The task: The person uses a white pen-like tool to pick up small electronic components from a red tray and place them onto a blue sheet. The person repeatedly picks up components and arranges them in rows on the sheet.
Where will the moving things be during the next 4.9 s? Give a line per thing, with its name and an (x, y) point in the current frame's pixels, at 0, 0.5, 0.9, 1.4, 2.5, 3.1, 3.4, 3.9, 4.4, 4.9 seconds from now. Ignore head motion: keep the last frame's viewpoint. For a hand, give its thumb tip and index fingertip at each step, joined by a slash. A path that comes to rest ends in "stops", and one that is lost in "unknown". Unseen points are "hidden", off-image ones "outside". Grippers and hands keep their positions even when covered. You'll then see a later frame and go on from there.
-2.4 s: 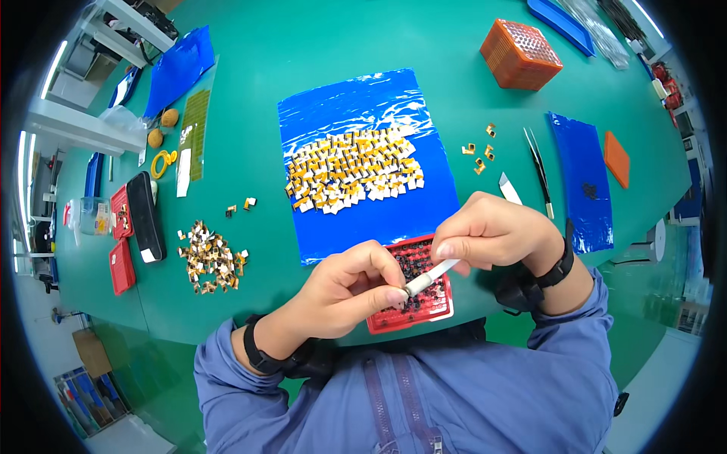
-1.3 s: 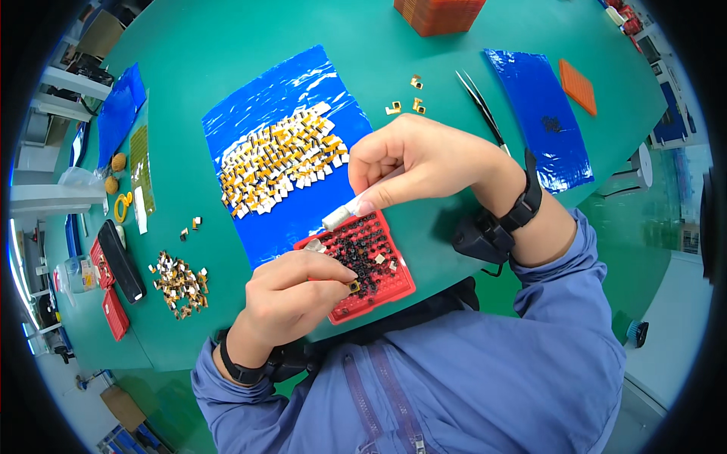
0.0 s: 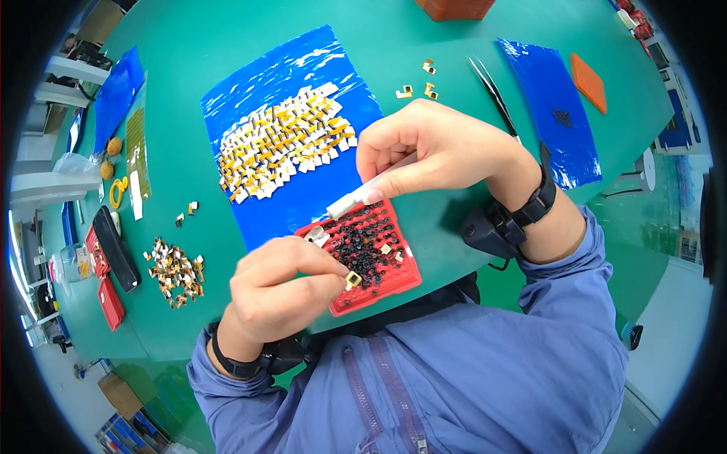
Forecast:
white pen-like tool: (356, 197) (367, 192) (368, 190) (369, 191) hidden (372, 191) (372, 192) (371, 206) (349, 226) (356, 224)
small gold flex component: (352, 279) (247, 196) (259, 196) hidden hidden hidden hidden hidden hidden hidden
small gold flex component: hidden hidden hidden hidden hidden hidden hidden (223, 257) (304, 243) (318, 252)
left hand: (330, 278)/(330, 278) (239, 203)/(236, 196) (252, 197)/(246, 192) (240, 194)/(236, 187) (244, 217)/(246, 201) (223, 225)/(222, 215) (183, 256)/(177, 249) (220, 261)/(212, 260) (289, 241)/(288, 235) (304, 254)/(301, 243)

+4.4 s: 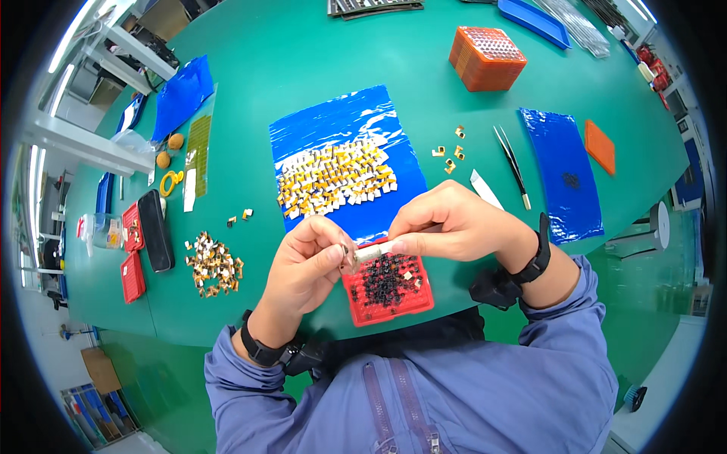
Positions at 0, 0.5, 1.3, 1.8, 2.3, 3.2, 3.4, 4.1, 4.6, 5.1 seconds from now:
white pen-like tool: (384, 247) (389, 247) (386, 249) (387, 251) (400, 238) (388, 214) (387, 218) (386, 220) (387, 220) (389, 206)
small gold flex component: (348, 254) (357, 263) (356, 261) (357, 263) (373, 279) (383, 294) (383, 298) (384, 303) (376, 291) (298, 217)
left hand: (336, 250)/(336, 246) (346, 262)/(344, 255) (349, 257)/(343, 254) (351, 264)/(347, 259) (365, 278)/(357, 268) (372, 300)/(372, 297) (371, 309)/(374, 302) (370, 312)/(376, 304) (360, 294)/(362, 288) (293, 216)/(291, 212)
right hand: (395, 251)/(399, 248) (399, 259)/(400, 244) (397, 243)/(401, 245) (397, 251)/(404, 250) (408, 242)/(412, 233) (399, 207)/(401, 208) (398, 210)/(400, 211) (396, 212)/(400, 212) (398, 211)/(401, 211) (401, 197)/(405, 201)

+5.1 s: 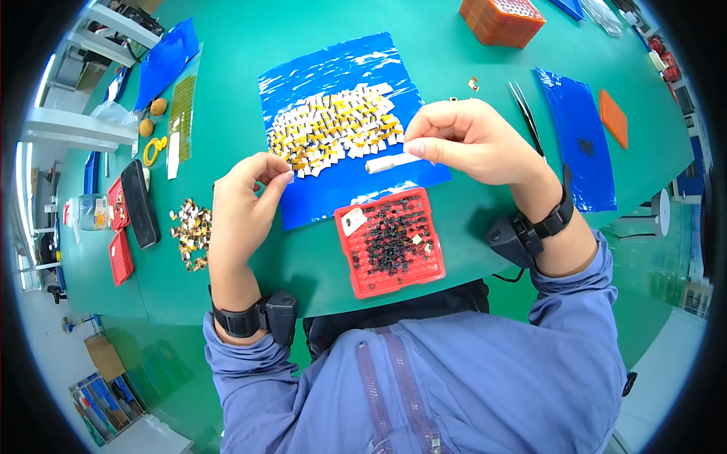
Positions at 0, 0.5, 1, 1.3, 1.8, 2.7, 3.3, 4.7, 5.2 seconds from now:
white pen-like tool: (398, 160) (399, 163) (405, 160) (404, 164) (399, 185) (385, 193) (392, 196) stops
small gold flex component: hidden hidden hidden hidden (240, 220) (349, 203) (355, 204) (355, 211) (354, 215)
left hand: (285, 175)/(283, 170) (291, 171)/(286, 168) (220, 194)/(211, 199) (225, 228)/(216, 223) (237, 226)/(233, 223) (338, 200)/(340, 194) (341, 198)/(340, 200) (342, 205)/(340, 206) (343, 214)/(340, 209)
right hand: (411, 150)/(415, 154) (414, 152)/(415, 156) (415, 152)/(416, 156) (414, 155)/(417, 158) (414, 177)/(413, 174) (403, 192)/(402, 192) (407, 195)/(407, 202) (412, 204)/(408, 195) (409, 197)/(405, 191)

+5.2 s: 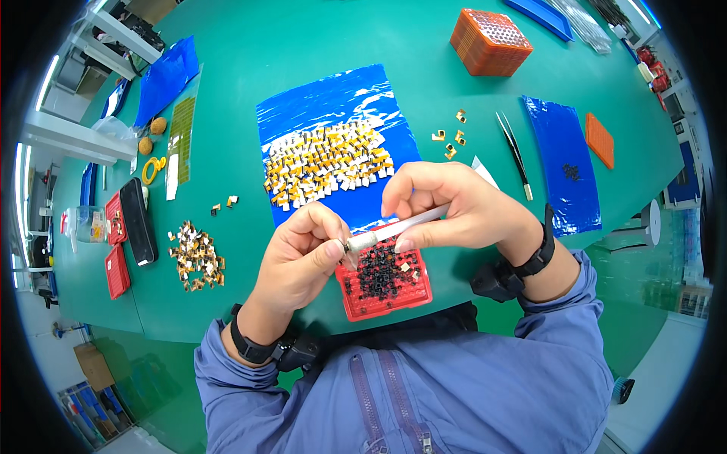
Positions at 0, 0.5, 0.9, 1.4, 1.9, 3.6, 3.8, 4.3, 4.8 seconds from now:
white pen-like tool: (383, 233) (396, 236) (393, 216) (394, 216) (395, 218) (383, 231) (383, 225) stops
small gold flex component: (345, 246) (349, 262) (281, 202) (278, 206) (285, 204) hidden hidden hidden hidden
small gold flex component: hidden hidden hidden hidden hidden (347, 235) (333, 208) (343, 223) (346, 231)
left hand: (335, 246)/(332, 241) (342, 258)/(339, 254) (277, 205)/(273, 200) (270, 205)/(268, 203) (276, 201)/(273, 197) (335, 241)/(337, 233) (321, 218)/(327, 212) (335, 230)/(344, 212) (330, 228)/(330, 219)
right hand: (397, 230)/(393, 224) (412, 248)/(408, 227) (408, 227)/(409, 212) (407, 227)/(408, 211) (408, 228)/(409, 213) (402, 241)/(398, 231) (397, 232)/(392, 230) stops

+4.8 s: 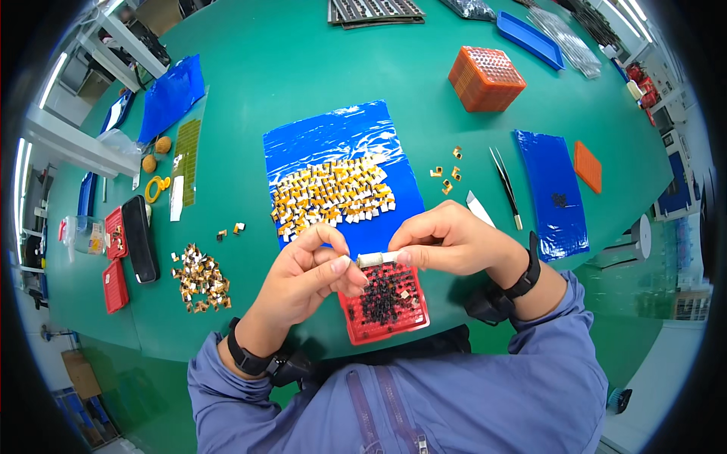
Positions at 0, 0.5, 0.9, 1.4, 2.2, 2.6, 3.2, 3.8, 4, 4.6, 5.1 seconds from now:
white pen-like tool: (387, 257) (387, 264) (387, 268) (393, 283) (402, 288) (400, 277) (391, 181) (384, 187) (395, 184) (393, 191) (386, 219)
small gold flex component: (353, 262) (357, 272) (357, 277) (365, 295) (373, 303) (375, 296) hidden hidden hidden hidden hidden
left hand: (338, 260)/(339, 251) (346, 270)/(344, 266) (349, 274)/(345, 270) (358, 299)/(354, 289) (369, 307)/(367, 298) (369, 297)/(365, 291) (374, 236)/(368, 233) (378, 204)/(370, 186) (350, 201)/(337, 182) (204, 246)/(200, 247) (301, 252)/(304, 235)
right hand: (398, 261)/(394, 259) (397, 268)/(398, 264) (398, 272)/(400, 268) (404, 281)/(405, 282) (411, 289)/(411, 285) (408, 286)/(410, 277) (396, 187)/(398, 190) (394, 193)/(399, 195) (402, 190)/(403, 193) (398, 195)/(403, 200) (394, 230)/(402, 227)

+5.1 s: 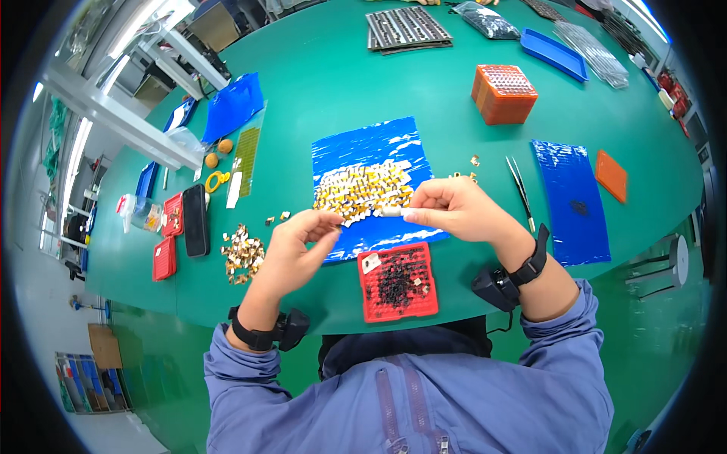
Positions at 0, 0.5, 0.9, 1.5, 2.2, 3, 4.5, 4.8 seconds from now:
white pen-like tool: (403, 211) (398, 228) (403, 236) (402, 240) (406, 244) (422, 171) (421, 180) (418, 181)
small gold flex component: (342, 225) (370, 227) (375, 242) (374, 247) (376, 252) (398, 219) hidden hidden
left hand: (333, 235)/(337, 221) (360, 225)/(362, 219) (367, 238)/(363, 235) (366, 244)/(361, 239) (369, 247)/(361, 244) (392, 223)/(387, 219) (354, 310)/(357, 296) (256, 246)/(253, 240)
right hand: (409, 219)/(418, 220) (406, 230)/(410, 239) (410, 244)/(411, 237) (410, 241)/(414, 243) (412, 249)/(416, 249) (425, 179)/(425, 181) (425, 185)/(430, 189) (425, 187)/(430, 190)

